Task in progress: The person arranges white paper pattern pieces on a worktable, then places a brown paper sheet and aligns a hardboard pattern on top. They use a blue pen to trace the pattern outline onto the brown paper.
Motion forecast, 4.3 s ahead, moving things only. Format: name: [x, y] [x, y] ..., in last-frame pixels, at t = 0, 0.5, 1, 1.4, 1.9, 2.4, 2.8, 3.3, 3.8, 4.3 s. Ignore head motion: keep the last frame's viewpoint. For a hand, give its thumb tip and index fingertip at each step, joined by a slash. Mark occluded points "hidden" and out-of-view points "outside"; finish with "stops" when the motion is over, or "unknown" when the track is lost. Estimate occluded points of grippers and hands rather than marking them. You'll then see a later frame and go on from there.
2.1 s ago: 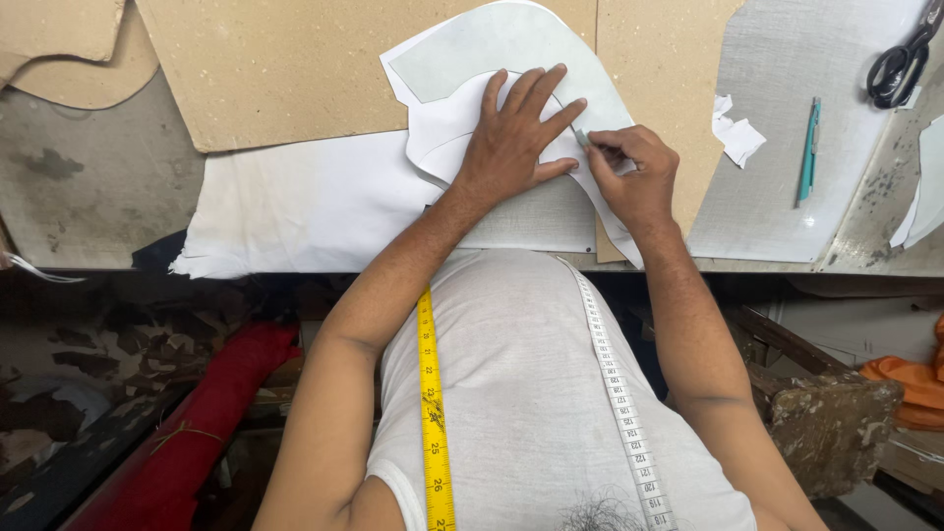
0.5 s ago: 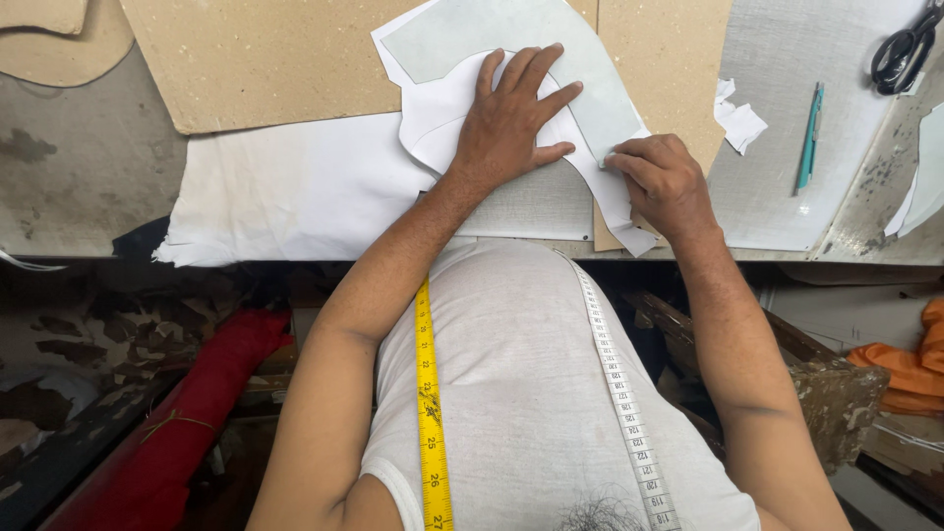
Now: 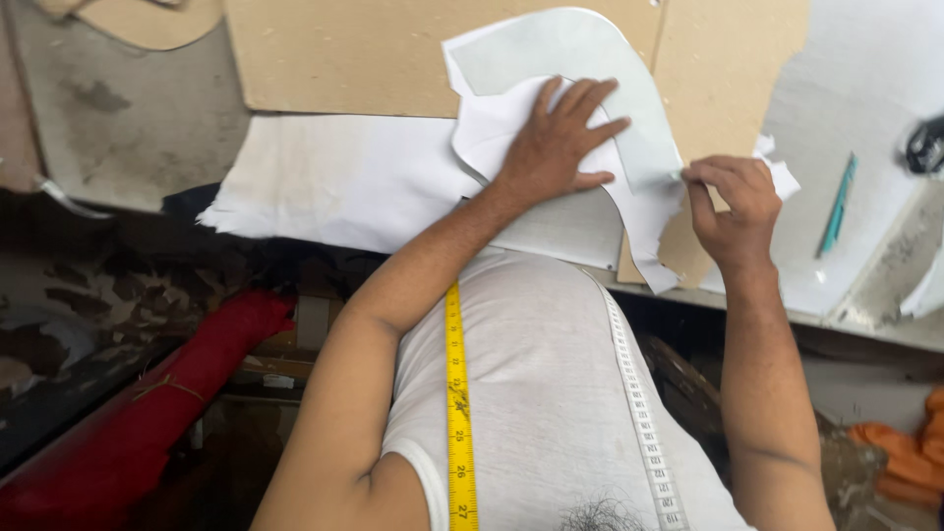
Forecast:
small pale green chalk: [677, 176] [481, 61] outside hidden hidden hidden hidden hidden hidden hidden
curved white and pale green fabric strip: [580, 41] [602, 46] [617, 79] [597, 96] outside [376, 45] stops
white fabric piece with rounded edge and two tails: [499, 121] [511, 126] [516, 124] [564, 126] [564, 126] [561, 128] [559, 124] [565, 120] [634, 30] outside
left hand: [612, 182]/[626, 120] [615, 165]/[631, 125] [624, 153]/[615, 78] [546, 97]/[533, 69] [339, 21]/outside [527, 125]/[517, 107] [529, 121]/[522, 91] [537, 101]/[533, 87] [591, 21]/outside outside
right hand: [693, 175]/[690, 171] [490, 70]/[492, 58] [521, 18]/outside [692, 160]/[683, 162] [725, 208]/[726, 198] [681, 206]/[703, 184] [676, 208]/[689, 191] [688, 204]/[696, 198] [801, 111]/[809, 100] unknown

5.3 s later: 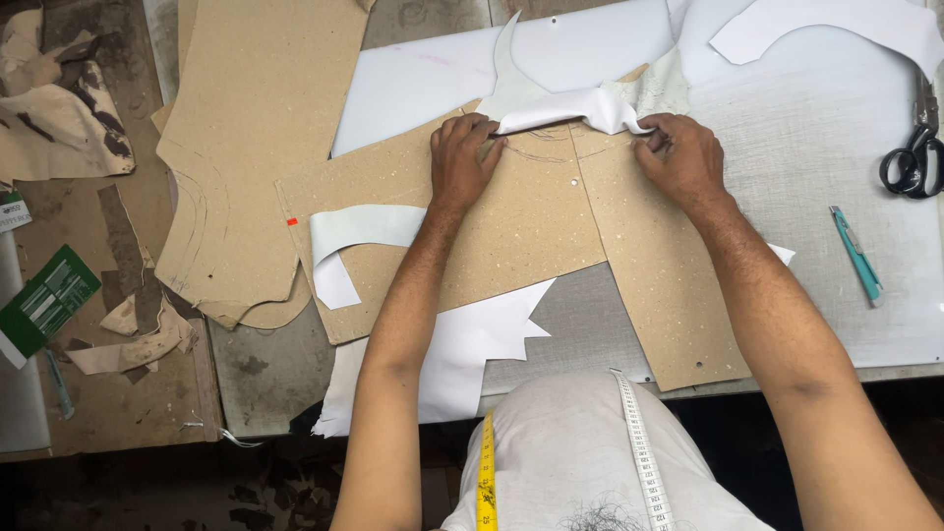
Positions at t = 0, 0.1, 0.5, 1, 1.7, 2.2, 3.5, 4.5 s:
white fabric piece with rounded edge and two tails: [572, 103] [572, 105] [568, 122] [567, 127] [563, 132] [552, 133] [554, 130] [582, 161]
left hand: [499, 146]/[492, 129] [492, 140]/[492, 129] [484, 154]/[491, 138] [502, 140]/[488, 122] [511, 151]/[487, 123] [519, 166]/[477, 127] [518, 163]/[474, 124] [534, 186]/[532, 180]
right hand: [642, 149]/[645, 129] [640, 151]/[647, 131] [646, 144]/[645, 133] [651, 147]/[644, 141] [667, 95]/[675, 86] [664, 84]/[675, 77] [674, 95]/[680, 87] [571, 215]/[571, 176]

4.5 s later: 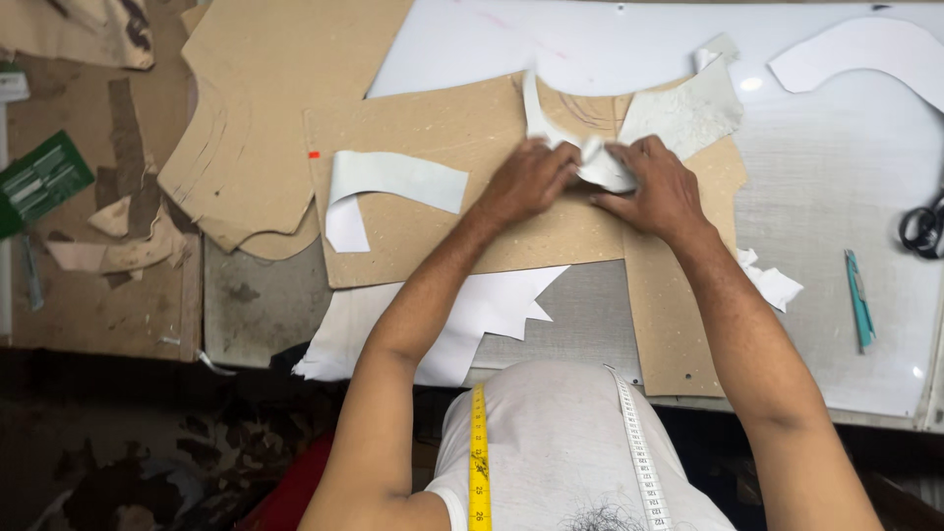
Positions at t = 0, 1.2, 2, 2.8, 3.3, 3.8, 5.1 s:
curved white and pale green fabric strip: [376, 171] [604, 196] [615, 129] [613, 120] [621, 101] [642, 101] [619, 117]
white fabric piece with rounded edge and two tails: [619, 150] [518, 292] stops
left hand: [575, 169]/[573, 163] [533, 215]/[535, 194] [526, 94]/[518, 71] [523, 85]/[516, 72] [543, 53]/[538, 34] [592, 43]/[588, 17] [505, 76]/[503, 53]
right hand: [607, 202]/[611, 163] [665, 185]/[670, 177] [713, 101]/[725, 88] [714, 96]/[725, 78] [721, 89]/[732, 78] [725, 88]/[737, 77] [737, 87]/[749, 77]

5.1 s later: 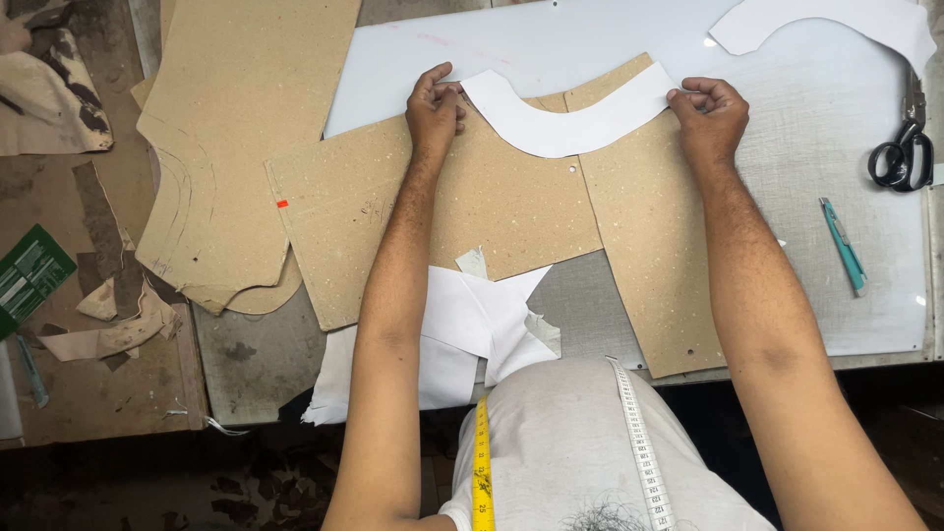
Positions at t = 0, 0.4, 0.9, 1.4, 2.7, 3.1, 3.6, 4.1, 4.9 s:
curved white and pale green fabric strip: [563, 134] [564, 134] [500, 106] [500, 106] [638, 73] [815, 49] outside outside outside
white fabric piece with rounded edge and two tails: [484, 316] [484, 316] [433, 267] [439, 276] [269, 224] stops
curved white fabric strip: [826, 9] [826, 9] [826, 9] [826, 9] [826, 9] [826, 9] [826, 9] outside outside
left hand: [453, 91]/[449, 68] [473, 98]/[457, 65] [408, 264]/[382, 219] [379, 255]/[370, 238] [581, 102]/[575, 91] [666, 110]/[661, 87] outside outside outside
right hand: [675, 96]/[685, 86] [668, 104]/[679, 87] [680, 89]/[679, 75] [577, 196]/[570, 188] [629, 164]/[625, 130] [746, 83]/[739, 68] outside outside outside

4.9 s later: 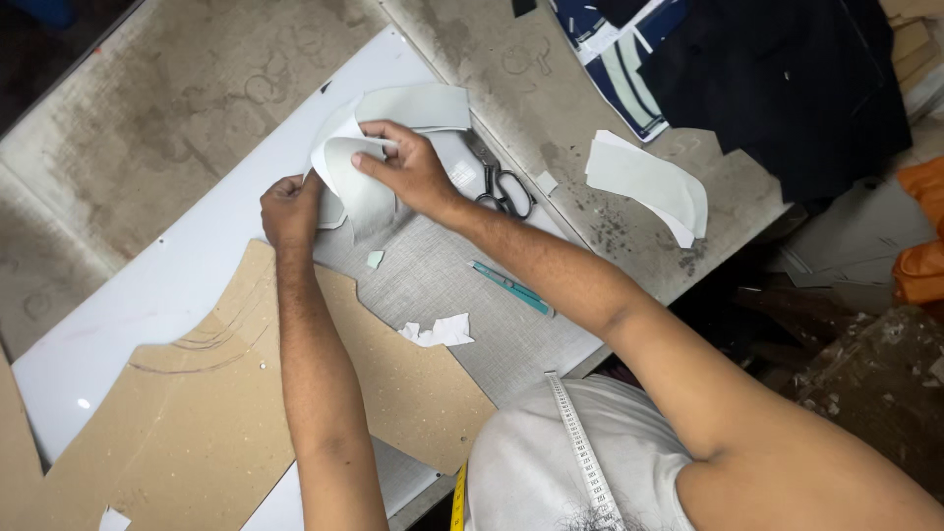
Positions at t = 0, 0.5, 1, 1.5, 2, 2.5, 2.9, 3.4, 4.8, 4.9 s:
curved white and pale green fabric strip: [381, 106] [363, 127] [345, 217] [397, 149] [433, 110] [440, 79] [446, 54] [453, 24] stops
narrow cardboard sleeve pattern: [376, 361] [376, 361] [376, 361] [376, 361] [376, 361] [376, 361] [376, 361] [376, 361] [383, 308] [394, 305]
curved white fabric strip: [354, 121] [371, 150] [357, 237] [399, 153] [430, 114] [438, 82] [445, 57] [453, 27] stops
short curved white fabric pieces: [358, 189] [442, 107] [327, 178] [381, 156] [422, 86] [403, 88] [383, 91] stops
teal utility knife: [513, 288] [513, 288] [513, 288] [513, 288] [513, 288] [513, 288] [504, 270] [551, 253] [472, 231] [472, 231]
left hand: [324, 176]/[318, 188] [332, 187]/[326, 188] [322, 191]/[334, 205] [336, 171]/[345, 179] [420, 100]/[413, 98] [411, 55]/[385, 29] [405, 307]/[383, 291] [371, 315]/[359, 317] [277, 460]/[257, 453] [265, 459]/[258, 445]
right hand: [363, 160]/[361, 134] [441, 108]/[446, 90] [386, 208]/[362, 181] [382, 172]/[387, 164] [471, 234]/[463, 222] [535, 268]/[533, 253] [517, 283]/[510, 265] [558, 258]/[559, 271] [450, 375]/[456, 317] [455, 388]/[467, 320]

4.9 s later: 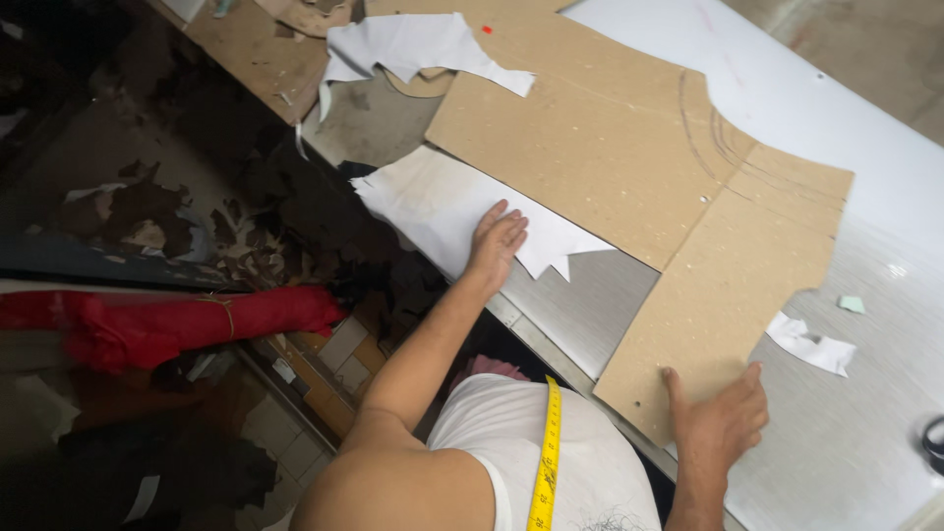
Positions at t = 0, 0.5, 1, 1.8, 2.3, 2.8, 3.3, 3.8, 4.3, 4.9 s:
large jagged white fabric scrap: [450, 211] [450, 211] [450, 211] [497, 189] [405, 107] hidden hidden hidden hidden hidden
cardboard bodice pattern with red tag: [583, 136] [558, 118] [490, 13] outside outside outside outside outside hidden hidden
narrow cardboard sleeve pattern: [730, 288] [668, 239] [599, 79] [634, 0] stops
left hand: [514, 218]/[507, 202] [494, 153]/[517, 165] [480, 42]/[488, 51] [486, 189]/[457, 135] [333, 96]/[341, 87] unknown
right hand: [673, 378]/[762, 370] [685, 301]/[682, 280] [575, 226]/[580, 219] [602, 230]/[614, 216] [513, 156]/[514, 123] [545, 245]/[549, 234] [650, 300]/[654, 290] outside outside outside

